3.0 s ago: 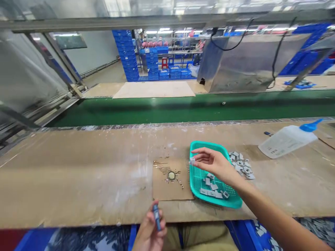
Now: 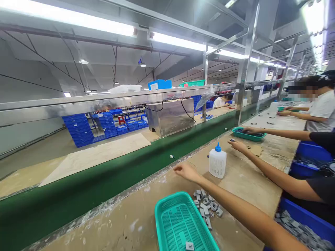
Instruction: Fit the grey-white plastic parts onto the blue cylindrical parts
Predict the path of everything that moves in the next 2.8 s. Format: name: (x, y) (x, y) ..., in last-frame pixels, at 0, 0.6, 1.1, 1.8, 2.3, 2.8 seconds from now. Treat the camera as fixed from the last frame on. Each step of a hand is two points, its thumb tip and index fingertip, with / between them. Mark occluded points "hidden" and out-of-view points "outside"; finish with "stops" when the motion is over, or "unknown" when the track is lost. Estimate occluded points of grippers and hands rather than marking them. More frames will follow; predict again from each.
grey-white plastic part: hidden hidden (185, 238) outside outside outside
right hand: (175, 173)/(173, 172) outside (186, 250)/(178, 240) outside outside outside

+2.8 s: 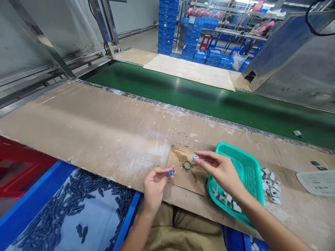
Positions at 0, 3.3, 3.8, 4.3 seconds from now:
blue cylindrical part: (171, 173) (294, 129) (294, 129) hidden
grey-white plastic part: (195, 158) (291, 127) (291, 127) hidden
blue cylindrical part: hidden hidden (160, 182) (190, 181)
grey-white plastic part: hidden (216, 159) (186, 166) (202, 178)
right hand: (196, 161)/(193, 155) (216, 163)/(212, 157) (190, 166)/(184, 164) (204, 182)/(199, 173)

